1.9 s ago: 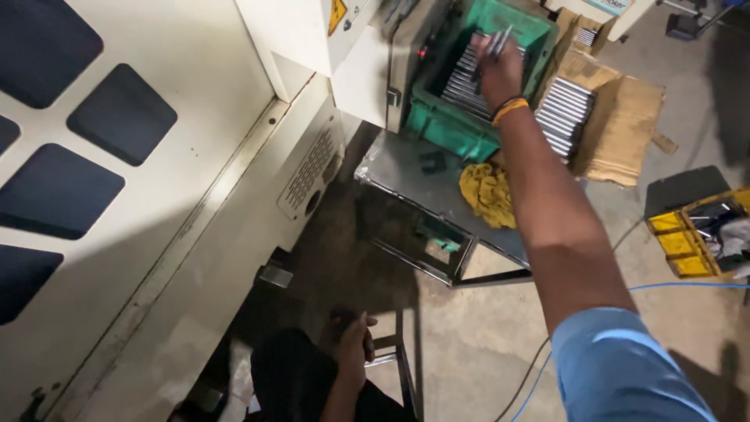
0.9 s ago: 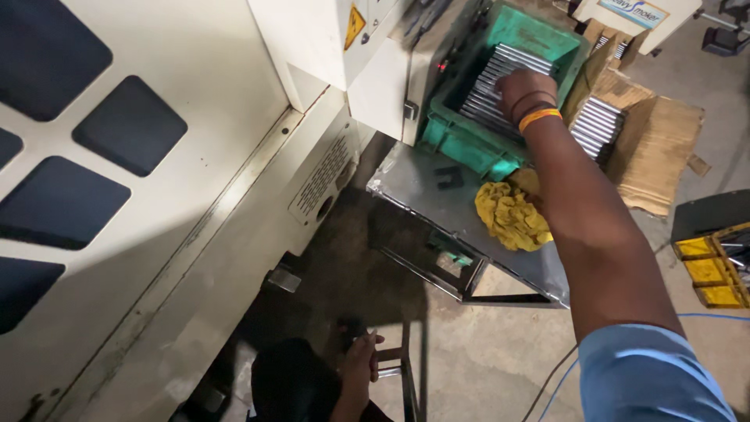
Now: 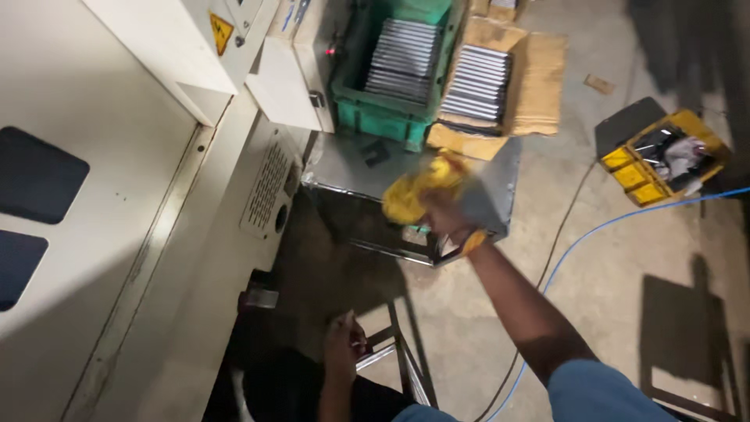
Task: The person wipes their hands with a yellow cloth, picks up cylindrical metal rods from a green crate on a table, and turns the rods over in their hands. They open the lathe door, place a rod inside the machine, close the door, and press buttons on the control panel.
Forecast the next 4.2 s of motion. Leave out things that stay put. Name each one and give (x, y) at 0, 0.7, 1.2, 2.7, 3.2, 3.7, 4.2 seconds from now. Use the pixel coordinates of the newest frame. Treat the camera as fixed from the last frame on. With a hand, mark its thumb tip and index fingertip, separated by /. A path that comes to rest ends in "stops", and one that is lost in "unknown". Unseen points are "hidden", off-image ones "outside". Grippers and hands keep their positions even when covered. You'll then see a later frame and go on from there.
yellow cloth: (422, 188) (321, 378) (315, 386) (288, 389) (313, 329) (296, 344) (289, 340)
left hand: (350, 314)/(355, 319) (316, 337)/(327, 318) (302, 347)/(317, 326) (296, 345)/(310, 321) (296, 349)/(321, 325) (288, 345)/(306, 325) (300, 332)/(315, 309)
right hand: (415, 200)/(416, 194) (298, 324)/(294, 334) (287, 339)/(289, 304) (289, 383)/(283, 351) (332, 303)/(342, 293) (308, 385)/(310, 381) (294, 329)/(306, 319)

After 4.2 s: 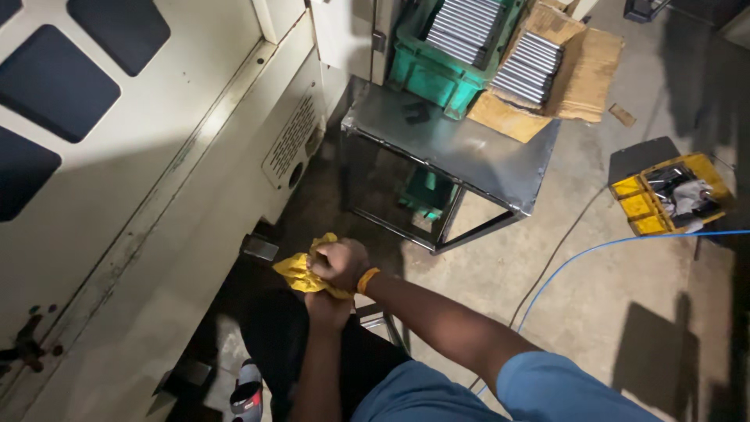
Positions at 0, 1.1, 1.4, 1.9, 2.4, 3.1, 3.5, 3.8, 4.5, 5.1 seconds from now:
yellow cloth: (305, 271) (352, 280) (339, 275) (341, 285) (304, 280) (337, 287) (326, 288) (350, 291) (341, 281) (349, 256)
left hand: (312, 270)/(331, 251) (365, 283)/(373, 271) (332, 270)/(342, 259) (348, 275)/(346, 258) (310, 270)/(324, 253) (336, 276)/(349, 261) (314, 267)/(331, 261) (359, 277)/(375, 275) (322, 273)/(344, 258) (324, 278)/(362, 262)
right hand: (309, 263)/(321, 259) (349, 283)/(316, 258) (340, 234)/(332, 193) (312, 255)/(292, 233) (318, 311)/(326, 259) (335, 253)/(339, 242) (364, 339)/(349, 288) (375, 322)/(353, 275) (337, 266)/(337, 265) (349, 231)/(355, 241)

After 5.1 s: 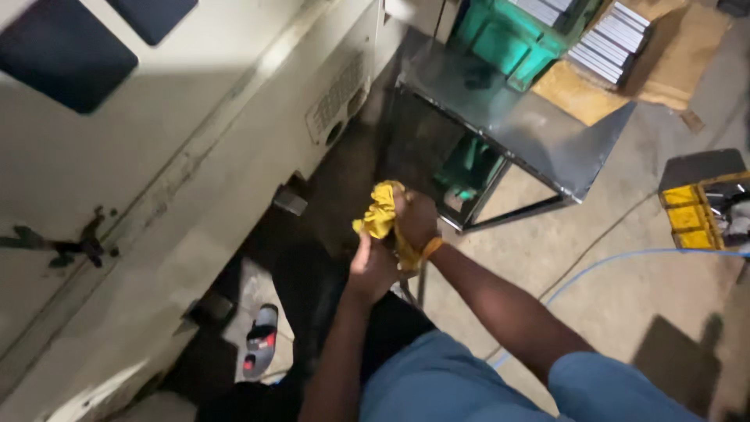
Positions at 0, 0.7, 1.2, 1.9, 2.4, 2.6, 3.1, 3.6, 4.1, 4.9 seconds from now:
yellow cloth: (383, 217) (372, 236) (337, 225) (340, 223) (351, 210) (338, 231) (479, 127) (531, 127) stops
left hand: (359, 233)/(397, 223) (351, 223)/(386, 218) (305, 234)/(326, 208) (318, 219)/(342, 199) (316, 209)/(348, 195) (288, 207)/(321, 189) (362, 220)/(392, 220) (364, 224)/(370, 226) (349, 221)/(356, 222) (361, 210)/(368, 211)
right hand: (389, 190)/(392, 202) (362, 230)/(368, 225) (297, 248)/(326, 213) (309, 194)/(309, 202) (326, 208)/(333, 195) (325, 232)/(329, 216) (490, 121)/(501, 107) (609, 58)/(618, 47) (598, 55)/(623, 26) (618, 43)/(622, 44)

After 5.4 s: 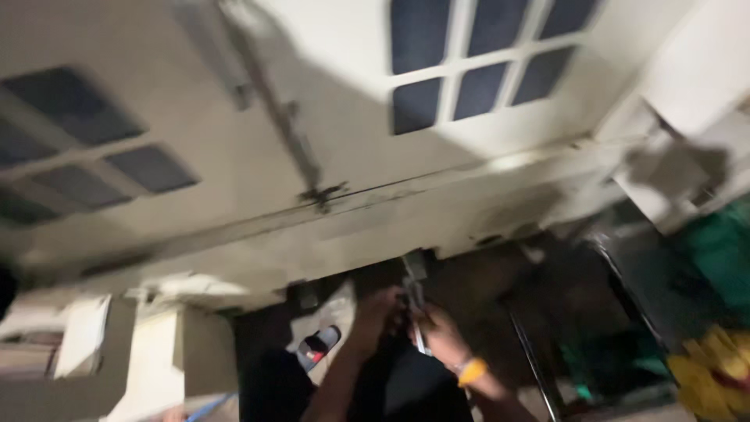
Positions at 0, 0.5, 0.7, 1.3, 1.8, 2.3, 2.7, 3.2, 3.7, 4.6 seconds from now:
cylindrical metal rod: (411, 301) (288, 348) (294, 351) hidden hidden (278, 320) (289, 318) (287, 320) (276, 322) (291, 319)
cylindrical metal rod: (421, 322) (298, 346) (302, 352) (297, 321) (306, 319) (315, 317) (323, 316) (322, 313) (325, 324) (325, 341)
left hand: (398, 299)/(407, 298) (267, 340)/(285, 337) (274, 331)/(290, 329) (235, 311)/(250, 309) (242, 308)/(255, 305) (250, 318)/(263, 315) (255, 321)/(267, 312) (255, 319)/(267, 314) (264, 319)/(266, 311) (262, 326)/(272, 322)
right hand: (415, 311)/(411, 320) (286, 351)/(287, 359) (282, 337)/(277, 346) (214, 322)/(218, 327) (223, 312)/(229, 316) (284, 308)/(292, 311) (307, 318)/(317, 319) (309, 318)/(320, 312) (308, 328)/(320, 330) (315, 341)/(320, 339)

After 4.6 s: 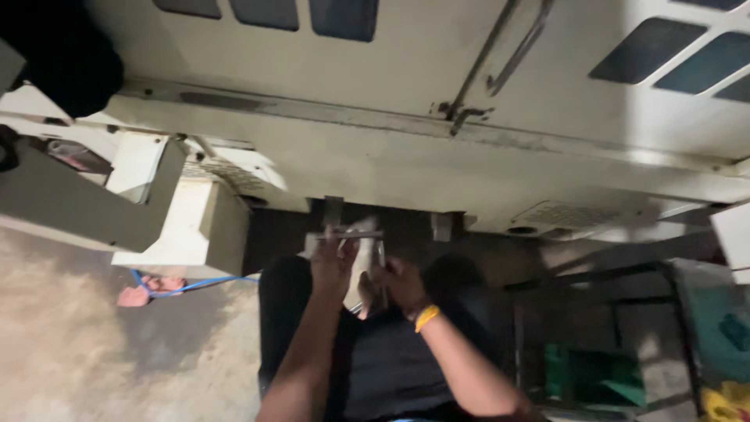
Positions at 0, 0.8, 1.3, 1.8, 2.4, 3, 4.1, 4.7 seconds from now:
cylindrical metal rod: (355, 234) (419, 186) (517, 283) (543, 314) (517, 314) (496, 421) (486, 352) (493, 344)
cylindrical metal rod: (382, 267) (665, 238) (658, 320) (678, 351) (696, 378) (610, 404) (547, 338) (528, 319)
left hand: (327, 230)/(335, 230) (391, 165)/(411, 155) (483, 239)/(508, 235) (498, 264)/(527, 262) (449, 275)/(471, 260) outside (521, 373)/(480, 336) (537, 375)/(477, 340)
right hand: (374, 263)/(375, 264) (665, 264)/(676, 222) (714, 345)/(692, 293) (745, 370)/(710, 317) outside/(744, 346) (574, 330)/(614, 338) (541, 354)/(567, 306) (514, 340)/(549, 300)

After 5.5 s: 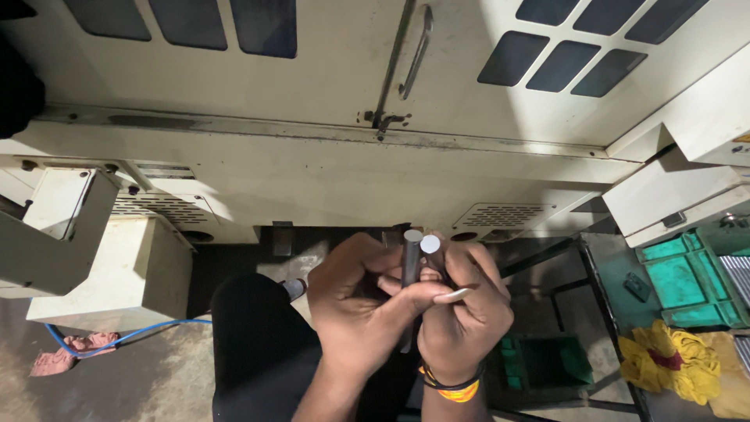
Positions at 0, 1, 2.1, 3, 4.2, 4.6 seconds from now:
cylindrical metal rod: (410, 275) (378, 228) (432, 258) (457, 261) (437, 269) (422, 279)
cylindrical metal rod: (434, 254) (430, 245) (452, 273) (475, 273) (465, 276) (450, 286)
left hand: (446, 289)/(400, 273) (388, 248)/(373, 238) (437, 268)/(421, 249) (465, 270)/(452, 251) (455, 280)/(435, 268) (430, 274)/(410, 258)
right hand: (430, 270)/(441, 240) (393, 276)/(400, 255) (450, 288)/(469, 272) (473, 291)/(489, 272) (469, 292)/(491, 276) (454, 304)/(477, 285)

